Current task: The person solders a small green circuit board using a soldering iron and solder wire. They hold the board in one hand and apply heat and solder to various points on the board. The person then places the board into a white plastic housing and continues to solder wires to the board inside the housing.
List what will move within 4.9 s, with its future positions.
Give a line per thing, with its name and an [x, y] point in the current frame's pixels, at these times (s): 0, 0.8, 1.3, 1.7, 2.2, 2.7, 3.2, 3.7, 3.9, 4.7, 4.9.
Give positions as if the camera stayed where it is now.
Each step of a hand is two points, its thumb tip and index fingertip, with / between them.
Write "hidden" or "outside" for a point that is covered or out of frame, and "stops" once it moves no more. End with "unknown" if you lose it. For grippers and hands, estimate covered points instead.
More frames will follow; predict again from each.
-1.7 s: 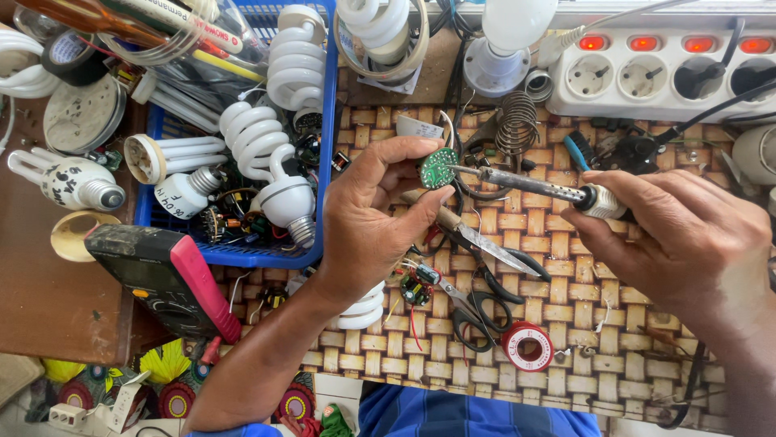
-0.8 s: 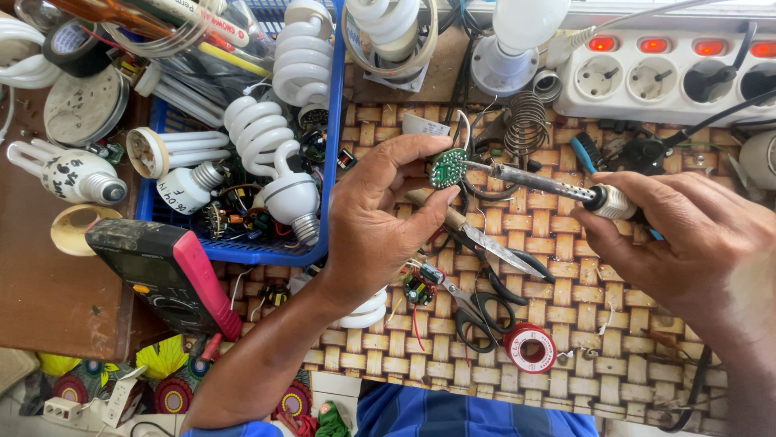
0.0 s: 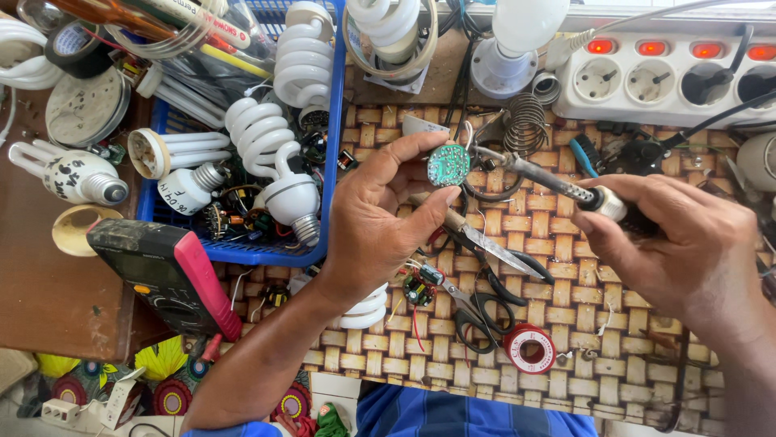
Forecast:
small round green circuit board: [449, 165] [429, 163] [418, 161] [428, 162] [465, 186] [465, 190] [475, 200] stops
soldering iron: [597, 200] [542, 212] [513, 212] [519, 214] [557, 209] [537, 220] [540, 227] [538, 230] [542, 229] [551, 233] [536, 235]
thin piece of solder wire: [483, 231] [483, 231] [482, 239] [497, 250] [508, 217] [499, 235] [497, 241] [491, 239] [493, 240] [501, 250] [492, 245]
left hand: [455, 195]/[442, 139] [438, 187]/[431, 143] [430, 181]/[416, 149] [439, 177]/[423, 139] [474, 220]/[465, 162] [475, 213]/[468, 171] [485, 225]/[480, 180] [480, 219]/[472, 181] [485, 223]/[475, 181] [471, 214]/[467, 178] [473, 212]/[468, 177]
right hand: [577, 221]/[596, 185] [518, 234]/[547, 240] [480, 241]/[502, 238] [493, 231]/[498, 208] [523, 218]/[525, 212] [507, 232]/[514, 241] [504, 237]/[513, 244] [498, 238]/[506, 242] [499, 245]/[508, 245] [509, 252]/[517, 254] [497, 253]/[504, 257]

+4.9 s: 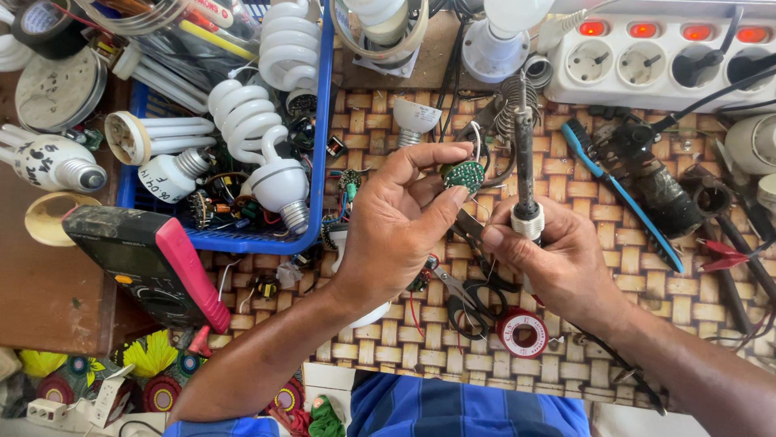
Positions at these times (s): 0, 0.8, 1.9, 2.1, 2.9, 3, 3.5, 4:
small round green circuit board: [463, 176] [460, 179] [460, 184] [457, 182] [428, 162] [423, 159] [416, 153] [417, 154]
soldering iron: [527, 217] [524, 221] [514, 228] [512, 228] [561, 183] stops
thin piece of solder wire: [484, 228] [483, 230] [477, 244] [475, 244] [465, 233] stops
left hand: [464, 193]/[459, 157] [467, 197]/[460, 161] [464, 197]/[463, 163] [462, 196]/[460, 162] [433, 177]/[426, 144] [429, 173]/[424, 141] [421, 166]/[419, 135] [422, 168]/[419, 137]
right hand: [488, 236]/[495, 240] [489, 241]/[494, 249] [483, 250]/[497, 273] [480, 249]/[496, 270] [565, 199]/[552, 161] [552, 202]/[557, 153] [546, 193]/[562, 162] [543, 194]/[558, 165]

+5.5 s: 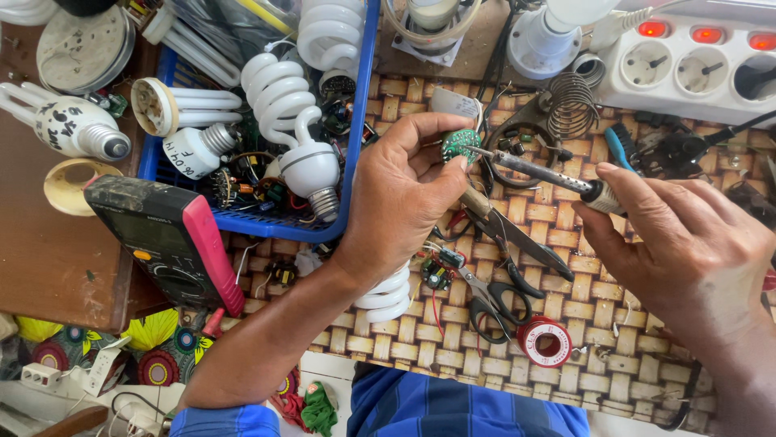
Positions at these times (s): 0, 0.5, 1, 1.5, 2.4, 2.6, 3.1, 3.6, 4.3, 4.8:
soldering iron: [600, 194] [605, 192] [607, 191] [622, 188] [610, 194] [610, 192] [615, 196] [618, 196] [621, 199] [643, 189]
right hand: [581, 200]/[605, 174] [581, 201]/[613, 174] [584, 201]/[619, 174] [593, 194]/[633, 169] [584, 201]/[618, 172] [583, 200]/[620, 176] [600, 204]/[633, 178] [604, 204]/[636, 186] [610, 207]/[641, 188] [607, 197]/[658, 167]

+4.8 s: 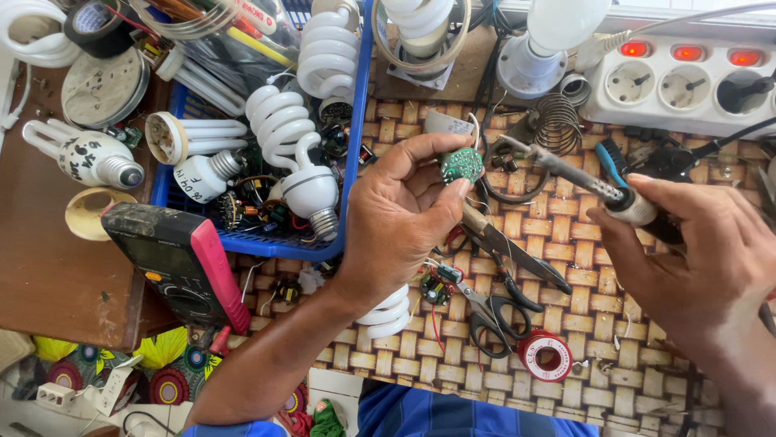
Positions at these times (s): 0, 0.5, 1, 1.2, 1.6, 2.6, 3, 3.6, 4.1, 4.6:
small round green circuit board: [461, 166] [471, 173] [442, 155] [436, 150] [430, 161] [444, 178] [455, 194] [462, 197] [484, 198] [537, 206]
soldering iron: [628, 204] [613, 200] [625, 183] [607, 191] [594, 209] [575, 198] [573, 199] [575, 199] [584, 209] [577, 204]
left hand: [467, 187]/[462, 144] [472, 189]/[475, 151] [466, 179]/[455, 132] [462, 172]/[445, 128] [452, 183]/[440, 137] [455, 196]/[440, 153] [470, 215]/[459, 174] [478, 215]/[465, 177] [488, 223]/[489, 180] [540, 229]/[544, 183]
right hand: [595, 212]/[641, 182] [592, 217]/[616, 182] [606, 196]/[632, 167] [589, 208]/[612, 177] [577, 224]/[595, 196] [564, 215]/[583, 189] [560, 213]/[584, 187] [562, 209]/[586, 189] [577, 209]/[585, 197] [599, 222]/[601, 220]

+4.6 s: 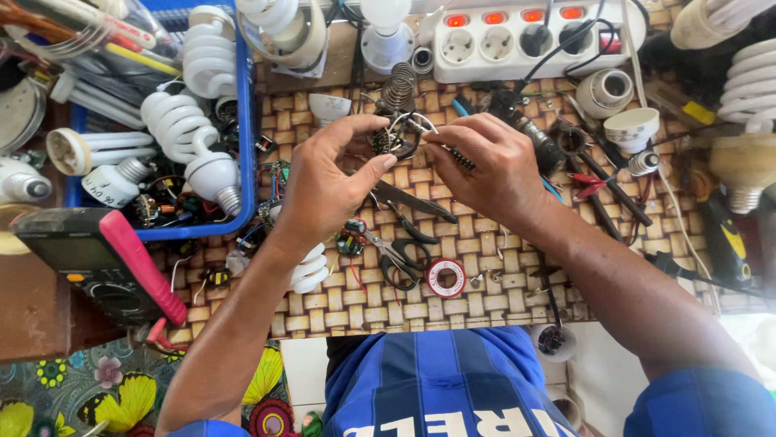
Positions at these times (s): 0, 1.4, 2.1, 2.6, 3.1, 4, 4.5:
small round green circuit board: [387, 141] [366, 147] [321, 146] [303, 142] [307, 141] [294, 143] [294, 146]
left hand: [394, 159]/[387, 122] [366, 160]/[364, 128] [320, 163]/[312, 128] [305, 163]/[289, 127] [312, 153]/[290, 123] [304, 153]/[280, 127] [303, 155]/[281, 126]
right hand: [431, 142]/[429, 139] [426, 129]/[420, 133] [399, 144]/[396, 142] [391, 149]/[391, 146] [384, 158]/[374, 151] [333, 157]/[325, 141] [326, 146]/[296, 121]

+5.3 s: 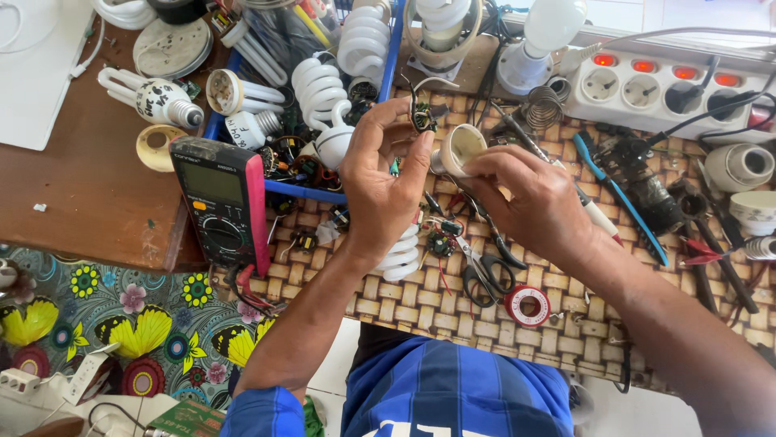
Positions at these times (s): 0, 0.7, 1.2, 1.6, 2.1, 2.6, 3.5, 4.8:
small round green circuit board: [423, 117] [458, 140] [463, 148] [471, 154] [472, 156] [492, 181] [501, 187] [455, 141]
soldering iron: [558, 169] [558, 169] [558, 169] [558, 169] [558, 169] [558, 169] [558, 169] [578, 184]
white plastic bulb housing with screw base: [458, 151] [481, 184] [468, 207] [476, 200] [471, 214] [478, 219] stops
left hand: [424, 134]/[410, 107] [455, 152]/[461, 118] [451, 147]/[470, 117] [459, 164]/[472, 130] [475, 176]/[485, 132] [497, 193]/[513, 158] [523, 213]/[512, 185] [459, 121]/[457, 126]
right hand: [466, 177]/[465, 170] [492, 208]/[493, 207] [473, 220]/[472, 208] [492, 208]/[495, 205] [490, 205]/[490, 199] [539, 170]/[532, 159] [579, 148]/[583, 151] [575, 204]/[593, 181]

